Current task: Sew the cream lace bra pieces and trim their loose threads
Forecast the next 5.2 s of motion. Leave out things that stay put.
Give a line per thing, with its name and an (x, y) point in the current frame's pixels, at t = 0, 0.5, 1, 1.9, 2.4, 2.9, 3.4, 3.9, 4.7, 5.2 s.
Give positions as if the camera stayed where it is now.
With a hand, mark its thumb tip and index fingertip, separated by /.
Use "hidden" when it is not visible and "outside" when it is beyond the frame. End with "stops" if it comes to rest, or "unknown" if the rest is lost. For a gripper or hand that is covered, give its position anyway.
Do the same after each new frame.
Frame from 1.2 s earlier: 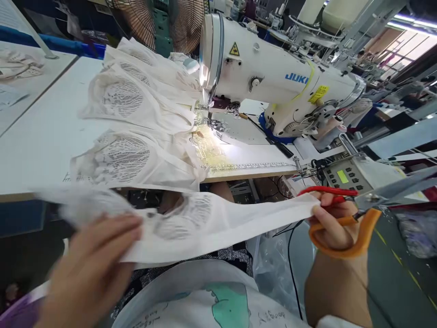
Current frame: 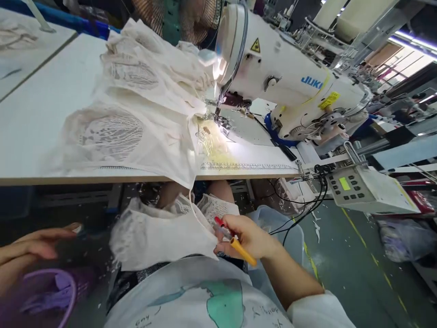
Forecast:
orange and red scissors: (232, 240) (240, 233) (218, 215) (228, 214) (224, 214) (218, 217) (244, 219) (245, 221) (268, 217) (245, 219)
cream lace bra: (157, 235) (156, 238) (146, 244) (190, 239) (200, 237) (201, 232) (198, 229) (190, 233) (218, 231) (214, 227)
right hand: (213, 256)/(226, 244) (231, 258)/(233, 240) (215, 244)/(227, 219) (214, 237)/(218, 231) (217, 237)/(224, 230) (216, 233)/(224, 224) (226, 232)/(233, 223) (227, 225)/(231, 227) (245, 218)/(249, 216) (231, 224)/(240, 220)

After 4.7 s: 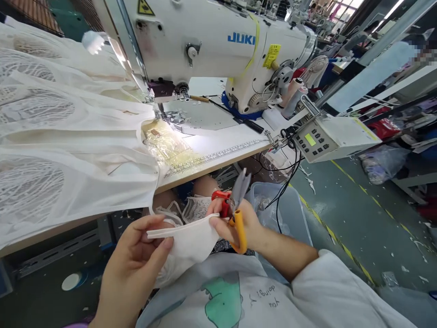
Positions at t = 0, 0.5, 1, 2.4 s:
orange and red scissors: (234, 211) (213, 222) (224, 220) (234, 220)
left hand: (172, 234)/(166, 226) (183, 249)/(190, 230) (193, 228)/(189, 232) (200, 227)/(189, 235)
right hand: (207, 224)/(217, 217) (196, 235)/(209, 224) (203, 230)/(209, 218) (230, 245)/(244, 222)

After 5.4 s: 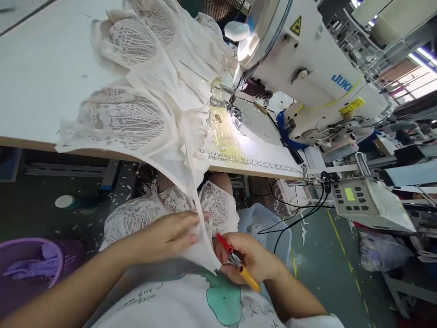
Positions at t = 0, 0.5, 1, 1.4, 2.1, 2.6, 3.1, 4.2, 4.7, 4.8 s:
orange and red scissors: (238, 261) (236, 221) (227, 213) (227, 212) (239, 225) (239, 228) (243, 234) (234, 217) (245, 218) (243, 224)
cream lace bra: (157, 232) (147, 241) (145, 238) (180, 227) (200, 231) (195, 229) (185, 234) (192, 227) (213, 215) (228, 225)
left hand: (193, 232)/(204, 223) (196, 230)/(178, 245) (193, 230)/(176, 246) (205, 230)/(218, 236) (209, 216)/(203, 225) (207, 209)/(194, 204) (211, 214)/(205, 224) (195, 208)/(193, 206) unknown
right hand: (221, 277)/(227, 266) (229, 251)/(242, 225) (221, 240)/(239, 214) (214, 232)/(218, 228) (224, 229)/(235, 224) (222, 229)/(230, 228) (223, 234)/(228, 231) (215, 225)/(221, 222) (233, 221)/(245, 221) (232, 224)/(245, 222)

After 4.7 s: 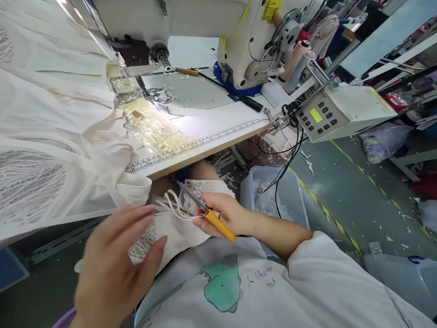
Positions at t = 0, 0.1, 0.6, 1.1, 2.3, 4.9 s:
orange and red scissors: (208, 214) (208, 221) (213, 218) (221, 209) (220, 207) (213, 249)
cream lace bra: (164, 237) (188, 235) (174, 245) (175, 246) (170, 249) (172, 212)
cream lace bra: (38, 187) (38, 187) (38, 187) (38, 187) (38, 187) (129, 274)
right hand: (194, 227)/(210, 218) (194, 230)/(210, 218) (196, 234)/(208, 218) (222, 244)/(218, 223) (206, 233)/(230, 215) (205, 264)/(207, 252)

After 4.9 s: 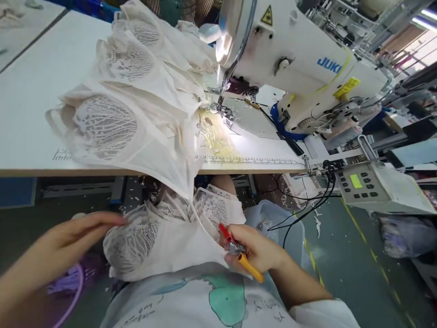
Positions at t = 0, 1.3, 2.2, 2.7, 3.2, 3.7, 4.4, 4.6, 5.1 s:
orange and red scissors: (238, 254) (234, 202) (229, 213) (249, 224) (250, 231) (255, 228) (244, 224) (252, 217) (249, 232)
cream lace bra: (154, 241) hidden (212, 228) (213, 228) (206, 230) (215, 222) (220, 229) stops
right hand: (227, 265)/(232, 253) (226, 225)/(233, 214) (227, 227)/(237, 217) (233, 227)/(241, 223) (233, 230)/(240, 227) (242, 228)/(250, 224) (231, 236)/(240, 225) (239, 233)/(243, 224) (243, 264)/(254, 242)

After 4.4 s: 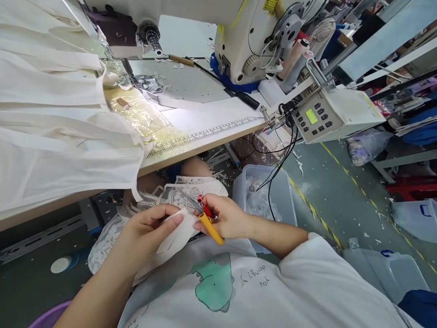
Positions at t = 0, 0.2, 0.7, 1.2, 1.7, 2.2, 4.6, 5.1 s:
orange and red scissors: (204, 216) (209, 206) (216, 218) (218, 219) (220, 215) (217, 206) (170, 155) (215, 212)
cream lace bra: (167, 241) (169, 240) (164, 242) (162, 244) (163, 246) (169, 244) (101, 276) (101, 276)
cream lace bra: (27, 155) (27, 155) (27, 155) (27, 155) (27, 155) (27, 155) hidden outside
left hand: (187, 217)/(186, 221) (187, 216)/(185, 219) (185, 214)/(182, 224) (184, 214)/(177, 226) (184, 213)/(179, 224) (181, 215)/(183, 218) unknown
right hand: (186, 241)/(203, 217) (191, 236)/(204, 216) (213, 257)/(225, 225) (212, 249)/(227, 224) (205, 230)/(224, 217) (190, 237)/(202, 214) (136, 191)/(168, 177) (196, 244)/(212, 223)

